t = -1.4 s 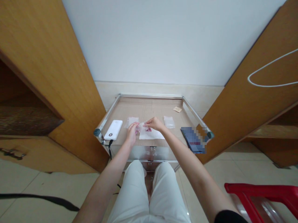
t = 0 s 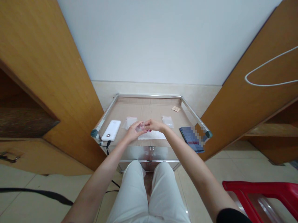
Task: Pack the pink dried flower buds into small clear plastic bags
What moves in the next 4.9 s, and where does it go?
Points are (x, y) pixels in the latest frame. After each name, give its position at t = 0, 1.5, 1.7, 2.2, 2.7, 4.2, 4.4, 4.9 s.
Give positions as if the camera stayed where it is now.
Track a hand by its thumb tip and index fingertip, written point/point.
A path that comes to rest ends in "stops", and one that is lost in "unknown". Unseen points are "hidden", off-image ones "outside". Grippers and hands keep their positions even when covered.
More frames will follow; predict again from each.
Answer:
small clear plastic bag: (141, 127) (134, 124) (134, 122) (143, 125) (146, 126) stops
left hand: (146, 131)/(143, 122) (130, 117)/(136, 118) (136, 118)/(137, 118) (144, 128)/(144, 122) (148, 130)/(149, 123) (149, 131)/(147, 124) stops
right hand: (141, 129)/(140, 130) (137, 132)/(138, 133) (146, 124)/(146, 127) (156, 117)/(151, 118) (153, 119)/(147, 120) stops

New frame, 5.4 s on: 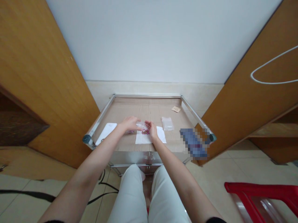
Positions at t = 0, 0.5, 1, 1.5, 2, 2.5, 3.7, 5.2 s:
small clear plastic bag: (142, 126) (138, 125) (142, 125) (143, 129) (143, 132) (143, 137) (144, 137) (167, 122)
left hand: (144, 130)/(140, 123) (143, 129)/(139, 121) (146, 127)/(140, 118) (141, 125)/(141, 125) (143, 127)/(143, 127) (144, 129)/(144, 130) (143, 130)/(145, 131) (127, 124)/(129, 120)
right hand: (151, 121)/(146, 122) (148, 122)/(148, 123) (146, 124)/(146, 125) (147, 127)/(147, 124) (147, 128)/(147, 129) (147, 129)/(148, 130) (148, 130)/(147, 132) (168, 119)/(169, 116)

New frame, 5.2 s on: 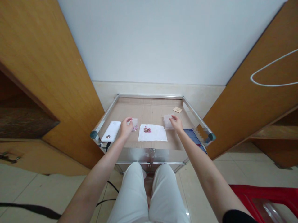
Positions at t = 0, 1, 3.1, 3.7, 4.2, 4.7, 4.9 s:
small clear plastic bag: (134, 125) (133, 124) (135, 126) (140, 129) (140, 130) stops
left hand: (131, 122)/(132, 119) (134, 126)/(134, 127) (140, 125)/(140, 127) (139, 126)/(139, 129) (140, 125)/(140, 127) stops
right hand: (170, 118)/(170, 116) (169, 121)/(166, 119) (141, 126)/(140, 129) (142, 127)/(143, 129) (144, 126)/(140, 125) (144, 132)/(142, 129) (146, 129)/(143, 130)

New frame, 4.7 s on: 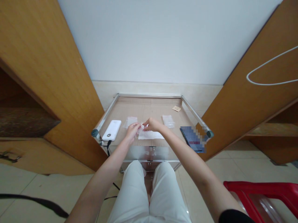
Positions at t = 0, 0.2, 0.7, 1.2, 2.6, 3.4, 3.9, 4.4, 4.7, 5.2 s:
small clear plastic bag: (141, 129) (141, 129) (141, 127) (141, 128) (141, 125) (142, 124) (144, 125) (145, 124) stops
left hand: (141, 124)/(141, 126) (141, 123)/(141, 124) (137, 124)/(137, 121) (138, 124)/(137, 122) (140, 124)/(140, 121) (142, 126)/(141, 121) (148, 126)/(147, 122) (150, 127)/(147, 122) (150, 128)/(148, 121) (151, 128)/(149, 120)
right hand: (144, 130)/(142, 127) (146, 127)/(144, 129) (144, 127)/(144, 129) (144, 128)/(144, 130) (146, 123)/(145, 126) (155, 119)/(149, 118) stops

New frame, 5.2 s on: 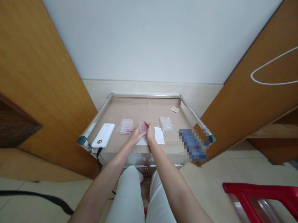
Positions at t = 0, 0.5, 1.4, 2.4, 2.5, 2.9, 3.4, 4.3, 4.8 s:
small clear plastic bag: (142, 128) (142, 127) (135, 127) (139, 126) (141, 127) (141, 129) (141, 133) (142, 135) (142, 137)
left hand: (147, 132)/(145, 123) (147, 130)/(145, 124) (136, 127)/(134, 126) (134, 130)/(132, 121) (133, 128)/(133, 122) (134, 129)/(135, 129) (140, 129)/(140, 129) (139, 129)/(138, 129) (143, 132)/(144, 132)
right hand: (150, 123)/(144, 122) (150, 123)/(145, 122) (151, 122)/(148, 121) (147, 122)/(148, 124) (147, 122)/(147, 124) (147, 125)/(148, 126) (144, 130)/(145, 127) (146, 130)/(146, 132) (145, 130)/(146, 132)

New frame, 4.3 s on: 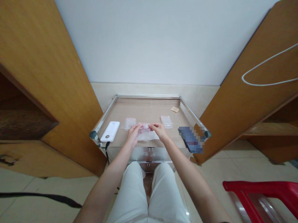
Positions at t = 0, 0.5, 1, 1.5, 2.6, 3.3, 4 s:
small clear plastic bag: (145, 130) (146, 131) (145, 131) (147, 129) (164, 118) (167, 121) (166, 122)
left hand: (142, 125)/(142, 125) (147, 127)/(147, 127) (147, 127)/(146, 128) (145, 124)/(145, 125) (136, 124)/(138, 123) (131, 127)/(134, 125) (131, 127)/(134, 126)
right hand: (149, 125)/(149, 127) (148, 125)/(149, 127) (147, 126)/(148, 128) (148, 123)/(149, 126) (167, 116)/(167, 117) (170, 119)/(169, 115) (171, 117)/(170, 114)

